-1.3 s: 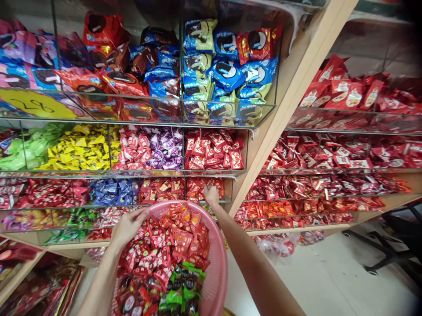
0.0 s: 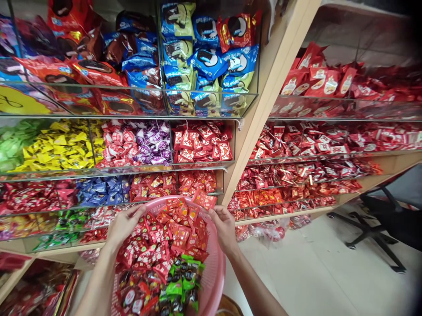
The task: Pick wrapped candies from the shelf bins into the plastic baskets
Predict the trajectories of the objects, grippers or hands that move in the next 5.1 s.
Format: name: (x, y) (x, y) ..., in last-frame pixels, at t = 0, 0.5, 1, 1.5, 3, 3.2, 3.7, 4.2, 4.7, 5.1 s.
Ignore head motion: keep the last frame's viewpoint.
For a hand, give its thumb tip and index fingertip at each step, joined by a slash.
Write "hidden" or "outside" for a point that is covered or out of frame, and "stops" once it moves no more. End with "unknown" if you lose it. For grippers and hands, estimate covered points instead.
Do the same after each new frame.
red wrapped candy: (204, 201) (202, 214) (201, 227) (192, 229) hidden hidden hidden hidden hidden hidden
right hand: (211, 211)/(212, 211) (211, 217)/(211, 217) (206, 215)/(205, 220) (195, 220)/(195, 225) (178, 222)/(166, 221) (176, 217)/(165, 218) (181, 219)/(158, 212) (185, 217)/(163, 204) (184, 198)/(179, 190) (207, 181)/(210, 177)

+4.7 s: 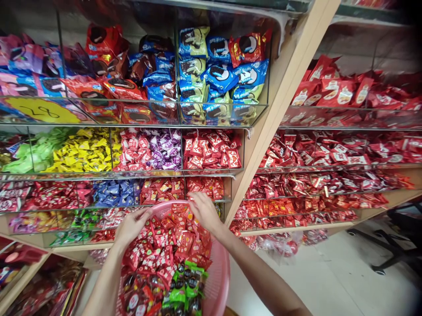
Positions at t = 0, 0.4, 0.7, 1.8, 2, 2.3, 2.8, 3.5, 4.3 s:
pink plastic basket: (173, 263) (171, 261) (168, 261) (172, 267) (171, 268) (170, 271) stops
red wrapped candy: hidden hidden hidden (203, 208) (204, 213) (203, 216) (205, 225) (207, 231) (201, 235)
right hand: (192, 203)/(188, 195) (214, 187)/(217, 183) (221, 188)/(218, 188) (210, 214)/(210, 208) (206, 221)/(207, 207) (206, 225)/(211, 203) (207, 230)/(206, 223) (204, 234)/(203, 224) (202, 230)/(204, 237)

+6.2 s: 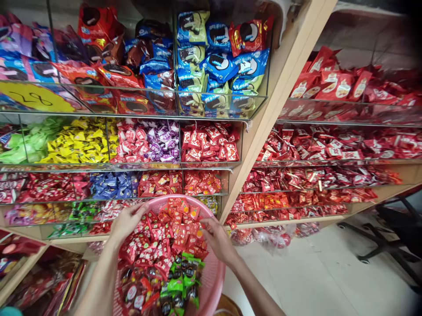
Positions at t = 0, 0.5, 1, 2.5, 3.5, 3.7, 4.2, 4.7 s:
left hand: (146, 205)/(145, 204) (149, 204)/(147, 203) (147, 206)/(146, 203) (143, 207)/(140, 206) (147, 204)/(144, 204) (147, 204)/(144, 204) (146, 205)/(143, 204) (139, 209)/(137, 207)
right hand: (205, 231)/(199, 223) (214, 236)/(206, 234) (212, 215)/(211, 217) (218, 188)/(215, 185) (209, 222)/(208, 221) (212, 225)/(207, 223) (212, 229)/(206, 227) (214, 189)/(213, 186)

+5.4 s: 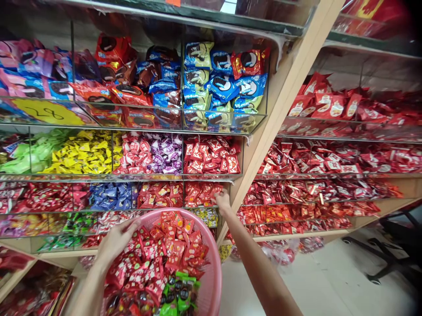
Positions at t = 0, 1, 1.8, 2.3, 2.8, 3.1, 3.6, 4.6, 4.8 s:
pink plastic basket: (162, 268) (167, 272) (165, 279) stops
red wrapped candy: (217, 193) (202, 241) (189, 251) (187, 258) (191, 244) (192, 244) hidden hidden hidden
right hand: (213, 193)/(216, 190) (202, 234)/(199, 229) (191, 239)/(178, 244) (180, 273)/(175, 261) (193, 259)/(195, 240) (196, 256)/(194, 238) (202, 230)/(205, 223) (199, 234)/(200, 223) (204, 226)/(204, 217)

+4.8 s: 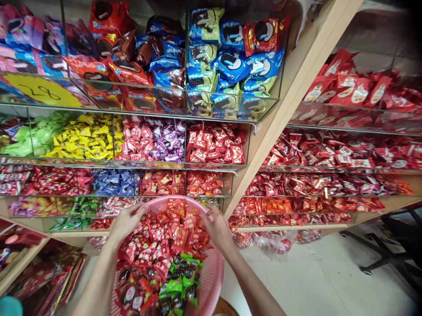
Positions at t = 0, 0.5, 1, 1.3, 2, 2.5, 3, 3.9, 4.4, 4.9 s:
pink plastic basket: (168, 260) (167, 259) (161, 263) (159, 264) (164, 264) (163, 266) (165, 265) (164, 265) stops
red wrapped candy: hidden hidden hidden (210, 181) (200, 211) (191, 226) (203, 223) (197, 228) (194, 225) (189, 224)
left hand: (147, 206)/(144, 204) (145, 205)/(143, 204) (137, 208)/(134, 208) (136, 209)/(133, 209) (141, 209)/(138, 207) (141, 210)/(137, 207) (144, 208)/(140, 206) (143, 210)/(139, 207) (142, 210)/(138, 208) (139, 211)/(136, 209)
right hand: (205, 214)/(205, 206) (211, 184)/(213, 177) (207, 182)/(209, 174) (208, 181)/(212, 175) (208, 205)/(198, 206) (197, 221)/(196, 220) (202, 225)/(205, 211) (200, 227)/(201, 221) (196, 213)/(196, 209) (189, 220)/(191, 210)

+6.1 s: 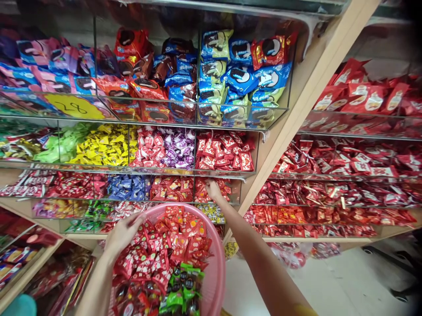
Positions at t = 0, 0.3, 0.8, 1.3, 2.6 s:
red wrapped candy: hidden (213, 187) (220, 207) (215, 225) (190, 296)
right hand: (207, 186)/(203, 184) (214, 185)/(210, 184) (220, 212)/(215, 207) (220, 232)/(217, 227) (189, 274)/(176, 268)

